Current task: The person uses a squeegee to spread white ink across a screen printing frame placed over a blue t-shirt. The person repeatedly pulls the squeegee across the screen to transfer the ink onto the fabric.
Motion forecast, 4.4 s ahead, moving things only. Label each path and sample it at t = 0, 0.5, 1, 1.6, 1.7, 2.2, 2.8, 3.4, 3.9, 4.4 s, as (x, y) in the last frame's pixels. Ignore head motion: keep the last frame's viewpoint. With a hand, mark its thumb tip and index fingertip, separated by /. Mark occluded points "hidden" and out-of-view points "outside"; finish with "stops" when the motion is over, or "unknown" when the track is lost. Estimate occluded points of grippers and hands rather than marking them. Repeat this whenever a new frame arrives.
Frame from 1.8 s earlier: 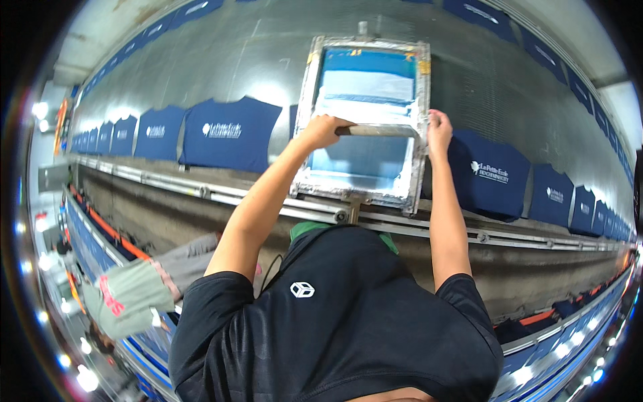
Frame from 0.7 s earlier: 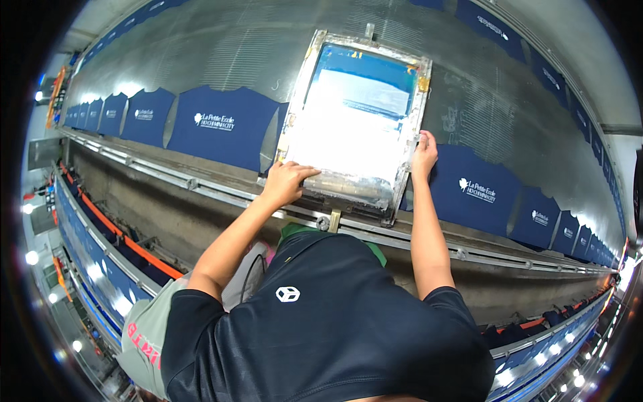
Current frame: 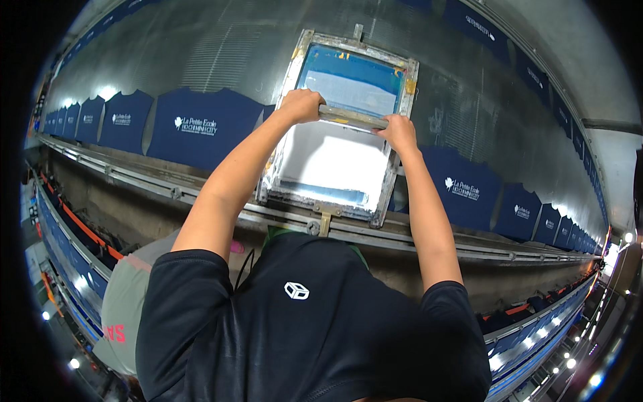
metal screen printing frame: (340, 133) (340, 133) (340, 133) (340, 133) (340, 133) (340, 133) (340, 133) (339, 126) (219, 108) (190, 101)
ink-stained squeegee: (350, 118) (326, 208) (352, 113) (356, 103) (354, 111) (331, 184) (347, 138) (344, 173) (230, 165) (200, 141)
left hand: (315, 116)/(321, 110) (283, 205)/(300, 194) (322, 121)/(322, 108) (324, 107)/(323, 97) (323, 115)/(321, 105) (309, 184)/(303, 171) (332, 144)/(322, 124) (306, 177)/(324, 163) (199, 173)/(199, 158) (170, 144)/(180, 133)
right hand: (374, 133)/(382, 125) (358, 222)/(355, 207) (377, 131)/(387, 116) (378, 119)/(388, 111) (376, 128)/(387, 120) (352, 192)/(361, 181) (371, 134)/(381, 129) (420, 125)/(418, 123) (311, 97)/(310, 96) (274, 102)/(276, 102)

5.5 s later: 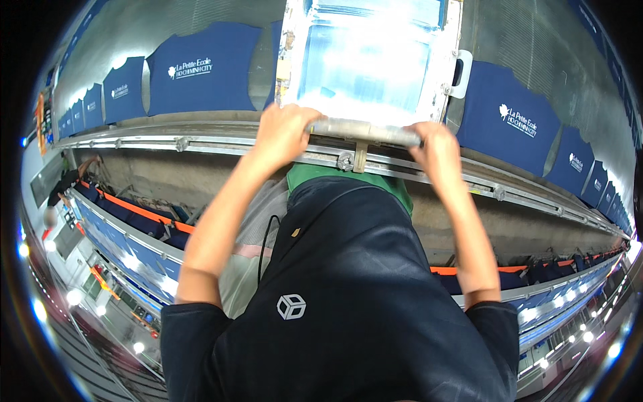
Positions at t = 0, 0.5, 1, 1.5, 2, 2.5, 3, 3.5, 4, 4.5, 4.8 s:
metal screen printing frame: (368, 45) (368, 45) (368, 45) (368, 45) (368, 45) (393, 44) (390, 47) (196, 46) (206, 37) (220, 33) (206, 39)
ink-stained squeegee: (362, 132) (379, 39) (370, 77) (360, 119) (367, 89) (372, 14) (358, 121) (223, 106) (202, 115) (184, 124) (175, 135)
left hand: (302, 126)/(323, 110) (334, 45)/(330, 25) (336, 11)/outside (316, 116)/(320, 102) (348, 95)/(327, 76) (337, 15)/(331, 2) (312, 142)/(335, 119) (196, 116)/(193, 102) (168, 126)/(174, 110) (162, 123)/(167, 110) (162, 129)/(162, 117)
right hand: (415, 143)/(411, 122) (415, 56)/(426, 38) (430, 26)/(442, 13) (406, 127)/(410, 115) (382, 101)/(405, 88) (457, 51)/(456, 48) (467, 38)/(465, 33) (301, 13)/(305, 12) (255, 25)/(260, 22) (243, 36)/(248, 27) (237, 44)/(243, 31)

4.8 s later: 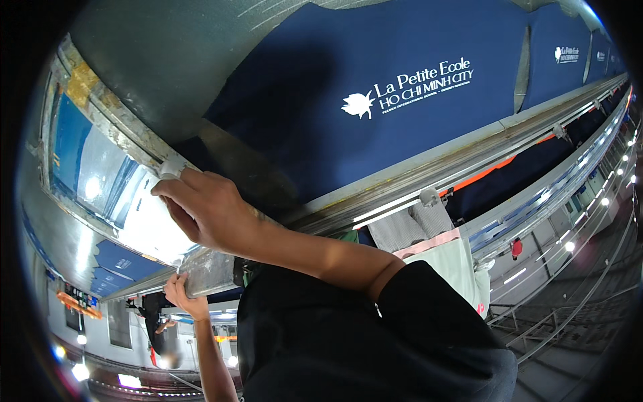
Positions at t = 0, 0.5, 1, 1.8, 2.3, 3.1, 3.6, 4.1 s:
metal screen printing frame: (126, 186) (128, 197) (125, 196) (141, 201) (146, 178) (147, 185) stops
ink-stained squeegee: (209, 271) (210, 281) (209, 278) (213, 244) (129, 192) (186, 221) (204, 248) (163, 202)
left hand: (195, 282)/(184, 275) (198, 283)/(185, 276) (200, 282)/(184, 277) (199, 277)/(190, 268) (125, 225)/(114, 215) (169, 238)/(160, 228) (185, 260)/(175, 248) (160, 226)/(145, 215)
right hand: (174, 201)/(162, 191) (175, 207)/(162, 196) (171, 203)/(149, 175) (163, 136)/(163, 122) (190, 121)/(187, 100) (215, 201)/(201, 195) (237, 238)/(220, 232) (192, 194)/(184, 168)

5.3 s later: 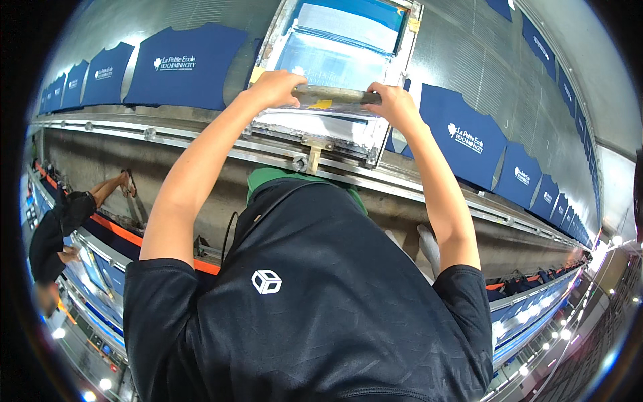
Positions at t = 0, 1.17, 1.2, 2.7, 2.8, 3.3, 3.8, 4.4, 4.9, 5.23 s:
ink-stained squeegee: (334, 98) (345, 80) (343, 89) (354, 39) (352, 37) (319, 117) (344, 62) (324, 95) (342, 66) (318, 125)
left hand: (302, 106)/(302, 86) (300, 85)/(320, 69) (297, 95)/(317, 78) (300, 36)/(310, 25) (301, 33)/(311, 24) (268, 113)/(287, 101) (297, 66)/(300, 45) (281, 96)/(282, 84) (299, 64)/(297, 53) (281, 118)/(281, 104)
right hand: (364, 107)/(372, 95) (417, 65)/(413, 64) (419, 63)/(415, 62) (391, 55)/(401, 42) (382, 58)/(393, 49) (360, 127)/(359, 114) (378, 83)/(388, 70) (357, 111)/(367, 101) (370, 82)/(383, 74) (350, 131)/(359, 120)

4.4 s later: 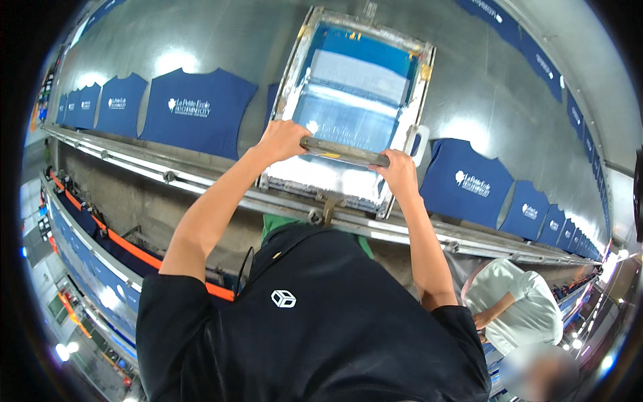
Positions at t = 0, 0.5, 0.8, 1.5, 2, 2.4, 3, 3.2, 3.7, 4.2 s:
metal screen printing frame: (350, 111) (350, 111) (350, 111) (350, 111) (353, 109) (287, 88) (220, 82) stops
ink-stained squeegee: (344, 153) (360, 124) (337, 181) (361, 109) (359, 145) (275, 170) (186, 130) (199, 84) (201, 79) (174, 162)
left hand: (304, 152)/(305, 141) (320, 122)/(319, 111) (304, 173)/(304, 160) (342, 115)/(329, 94) (314, 153)/(335, 136) (244, 178)/(254, 157) (158, 136)/(164, 127) (169, 92)/(175, 85) (178, 83)/(183, 74) (149, 160)/(159, 150)
right hand: (373, 168)/(383, 158) (386, 139)/(398, 131) (367, 187)/(376, 177) (437, 123)/(442, 119) (431, 113)/(429, 111) (371, 88)/(370, 87) (263, 77)/(268, 78) (262, 77)/(272, 75) (220, 84)/(233, 73) (201, 174)/(195, 161)

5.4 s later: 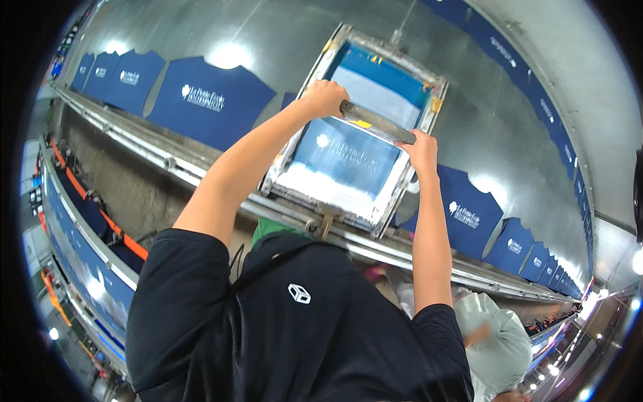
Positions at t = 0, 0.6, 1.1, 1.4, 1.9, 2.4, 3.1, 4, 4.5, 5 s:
metal screen printing frame: (356, 129) (356, 129) (356, 129) (358, 126) (324, 105) (219, 73) (200, 76) stops
ink-stained squeegee: (376, 124) (346, 177) (374, 129) (377, 129) (302, 189) (193, 140) (228, 59) (216, 76) (195, 120) (214, 89)
left hand: (339, 113)/(339, 104) (331, 181)/(319, 160) (353, 127)/(350, 108) (337, 123)/(355, 114) (260, 190)/(281, 175) (163, 132)/(172, 126) (200, 61)/(209, 52) (190, 79)/(195, 68) (174, 119)/(175, 108) (191, 85)/(192, 79)
right hand: (396, 143)/(410, 133) (355, 194)/(374, 186) (437, 152)/(439, 151) (427, 151)/(426, 147) (407, 124)/(404, 121) (289, 84)/(291, 83) (248, 74)/(261, 61) (235, 86)/(250, 72) (217, 130)/(223, 121) (235, 102)/(245, 92)

